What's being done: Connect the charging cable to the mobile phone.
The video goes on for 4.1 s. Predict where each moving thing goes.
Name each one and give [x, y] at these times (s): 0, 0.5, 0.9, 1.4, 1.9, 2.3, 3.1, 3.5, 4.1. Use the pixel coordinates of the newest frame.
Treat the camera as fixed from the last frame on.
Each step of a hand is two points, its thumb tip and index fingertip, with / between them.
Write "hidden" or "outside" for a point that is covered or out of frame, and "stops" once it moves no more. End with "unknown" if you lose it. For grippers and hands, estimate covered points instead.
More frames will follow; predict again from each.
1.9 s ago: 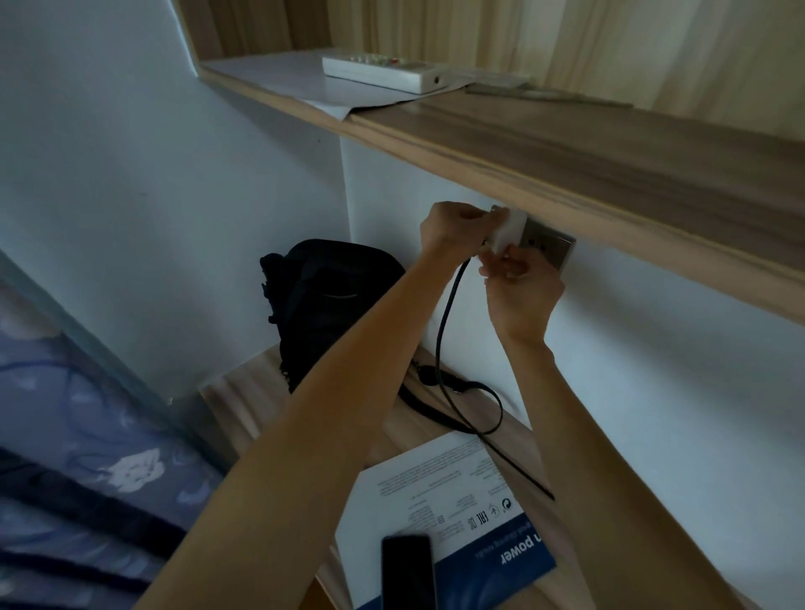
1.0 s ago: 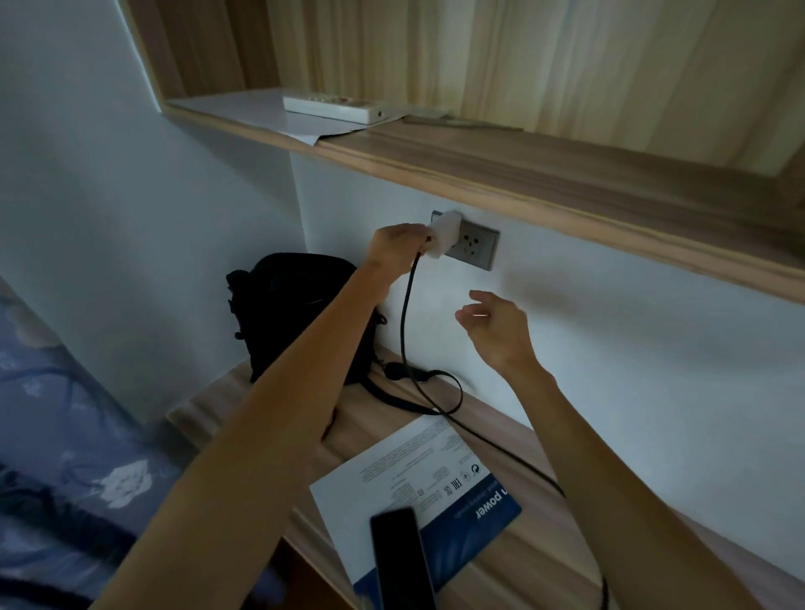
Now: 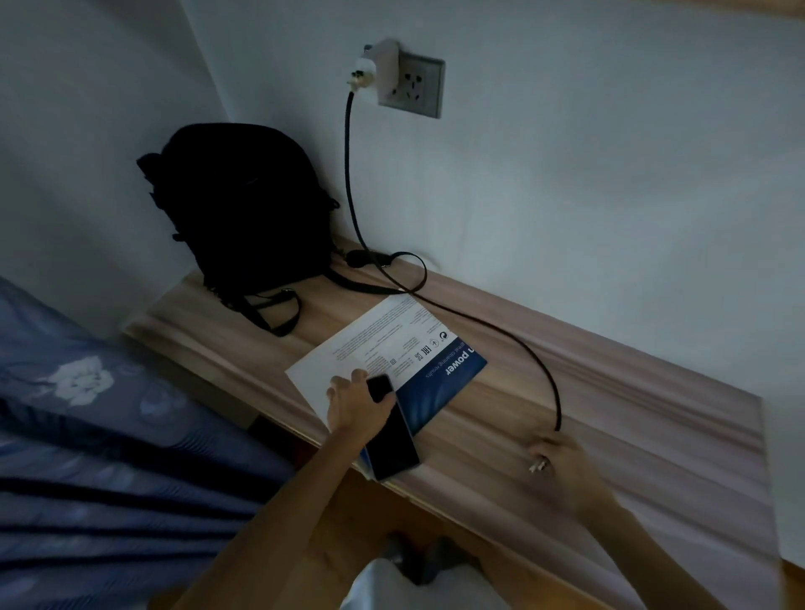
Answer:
black charging cable with white adapter: [400, 287] [399, 268] [386, 261] [374, 256] [378, 253] [381, 256] [361, 267] [332, 298] [329, 295]
smartphone with gray edges: [386, 430] [389, 431] [367, 383] [350, 344] [352, 332] [359, 322] [286, 246] [208, 315] [351, 381]
left hand: [394, 393]/[362, 377] [412, 421]/[354, 380] [386, 365]/[325, 350] [348, 310]/[326, 322] [360, 296]/[309, 311] [373, 293]/[328, 302] [321, 224]/[244, 192] [246, 309]/[174, 230] [378, 393]/[338, 310]
right hand: [544, 470]/[533, 457] [487, 457]/[479, 438] [430, 417]/[429, 394] [393, 386]/[391, 371] [399, 380]/[399, 363] [407, 370]/[406, 359] [310, 370]/[299, 348] [224, 403]/[212, 416] [378, 373]/[366, 382]

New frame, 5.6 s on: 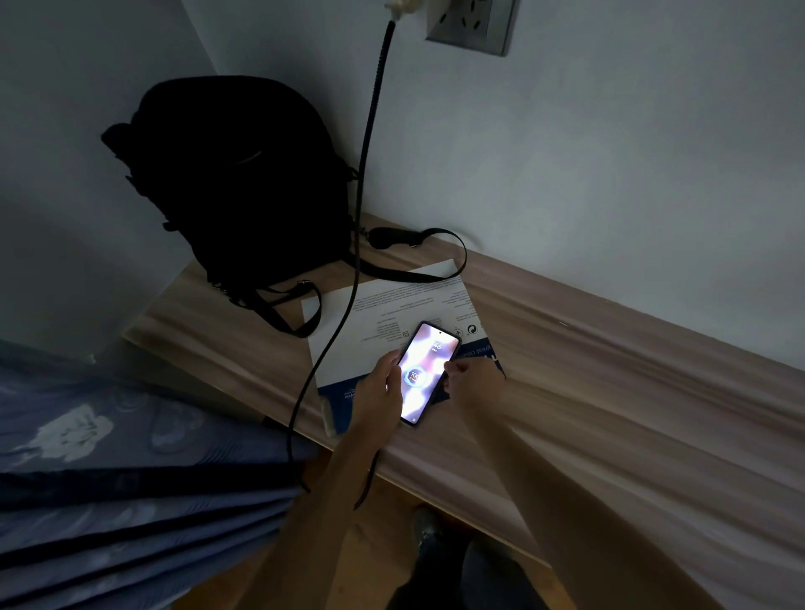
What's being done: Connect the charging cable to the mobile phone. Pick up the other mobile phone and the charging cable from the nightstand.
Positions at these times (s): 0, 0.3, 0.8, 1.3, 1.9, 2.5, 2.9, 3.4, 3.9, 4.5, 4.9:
left hand: [395, 367]/[398, 356] [385, 359]/[391, 355] [444, 315]/[449, 304] outside unknown
right hand: [449, 368]/[446, 386] [464, 366]/[456, 382] [570, 341]/[556, 330] outside unknown

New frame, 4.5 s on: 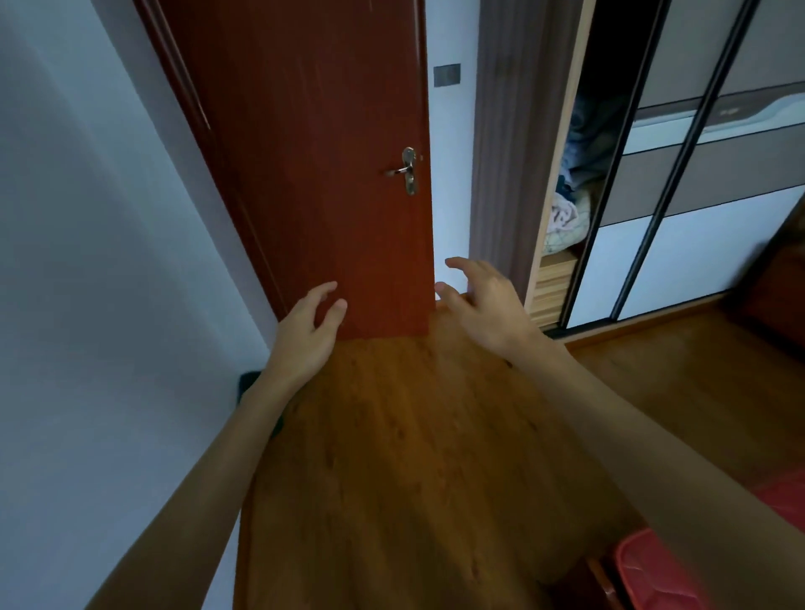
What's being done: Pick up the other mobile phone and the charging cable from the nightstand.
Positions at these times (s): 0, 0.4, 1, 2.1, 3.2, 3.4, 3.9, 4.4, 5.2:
left hand: [341, 297]/[336, 278] [445, 220]/[440, 209] [601, 164]/[601, 160] [761, 128]/[762, 130] outside outside outside outside outside
right hand: [438, 281]/[446, 257] [515, 215]/[520, 202] [659, 162]/[664, 158] outside outside outside outside outside outside

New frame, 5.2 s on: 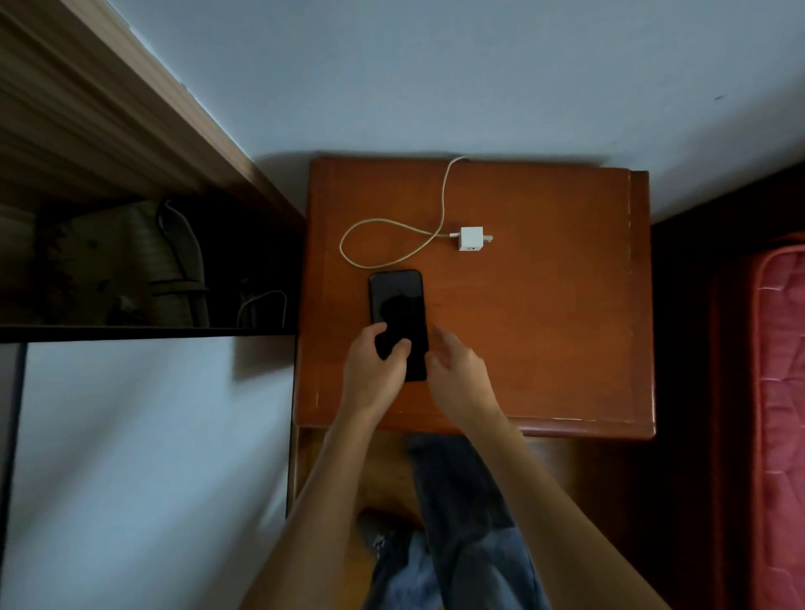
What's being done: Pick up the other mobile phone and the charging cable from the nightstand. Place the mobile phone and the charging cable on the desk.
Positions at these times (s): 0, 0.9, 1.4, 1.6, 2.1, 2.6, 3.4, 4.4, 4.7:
smartphone in black case: [399, 325] [400, 313] [373, 313] [366, 307] [362, 304] [317, 311] hidden hidden hidden
white charger with white cable: [436, 234] [436, 234] [436, 234] [432, 234] [424, 239] [446, 91] hidden hidden hidden
left hand: [402, 334]/[383, 316] [396, 314]/[396, 309] [395, 303]/[375, 298] [386, 291]/[367, 294] [382, 285]/[361, 287] [333, 288]/[310, 248] unknown
right hand: [438, 354]/[431, 333] [370, 348]/[405, 316] [434, 276]/[429, 261] [435, 241]/[421, 211] [424, 234]/[425, 235] [454, 97]/[440, 100] unknown

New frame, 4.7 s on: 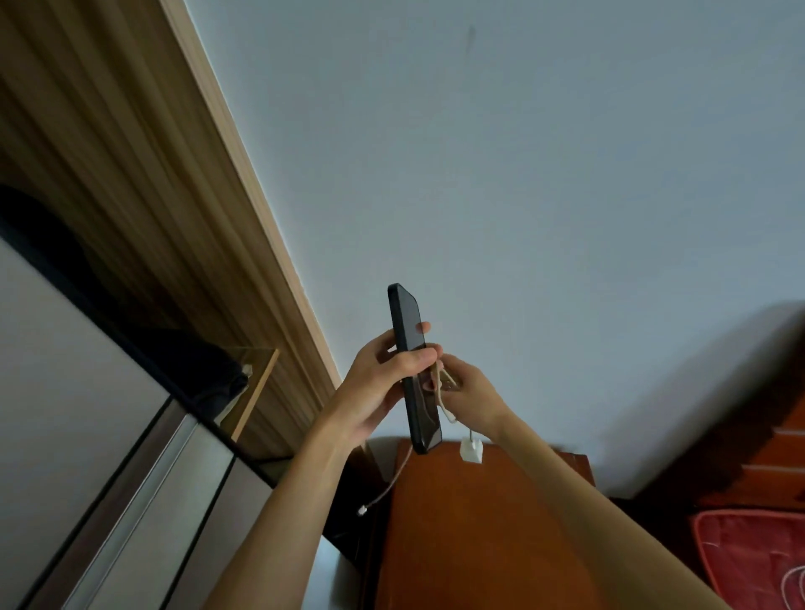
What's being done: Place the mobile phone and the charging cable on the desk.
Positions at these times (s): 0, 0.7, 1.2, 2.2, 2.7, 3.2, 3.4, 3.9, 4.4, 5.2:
smartphone in black case: [415, 369] [329, 408] outside hidden hidden hidden hidden hidden hidden hidden
white charger with white cable: [444, 396] [405, 396] outside hidden hidden hidden hidden hidden hidden hidden
left hand: [432, 357]/[434, 332] [350, 386]/[344, 379] outside unknown
right hand: [430, 389]/[420, 365] [385, 357]/[373, 372] [246, 584]/outside unknown

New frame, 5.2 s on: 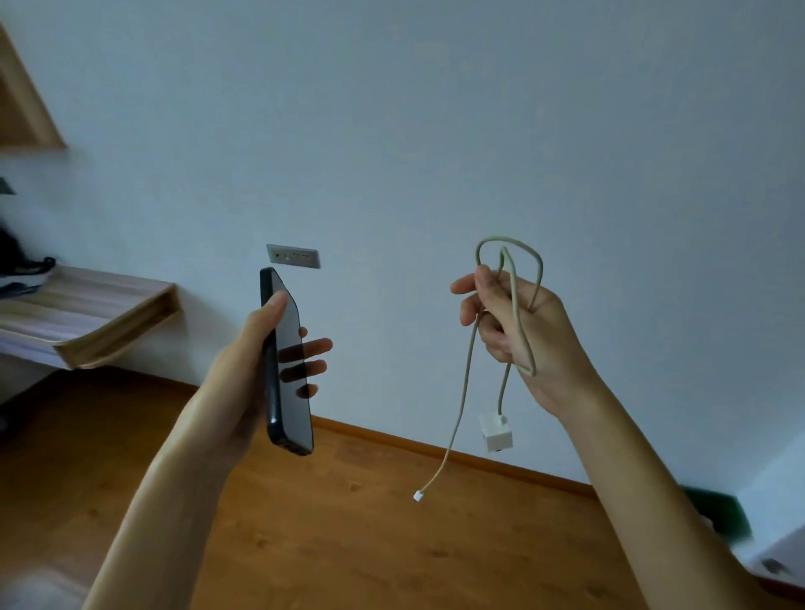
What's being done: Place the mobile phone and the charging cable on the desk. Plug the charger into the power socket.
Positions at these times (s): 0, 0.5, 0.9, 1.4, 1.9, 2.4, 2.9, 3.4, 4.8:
smartphone in black case: [287, 361] [161, 298] [103, 266] [31, 245] outside outside outside outside [10, 293]
white charger with white cable: [503, 333] [323, 250] [234, 222] [150, 201] [33, 203] outside outside outside [18, 294]
left hand: [279, 300]/[304, 324] [150, 248]/[181, 279] [94, 224]/[114, 254] [19, 206]/[43, 239] outside outside outside outside [0, 290]/[6, 289]
right hand: [482, 268]/[453, 291] [303, 210]/[288, 227] [212, 191]/[202, 208] [128, 178]/[118, 190] [12, 182]/[1, 191] outside outside outside [22, 290]/[16, 291]

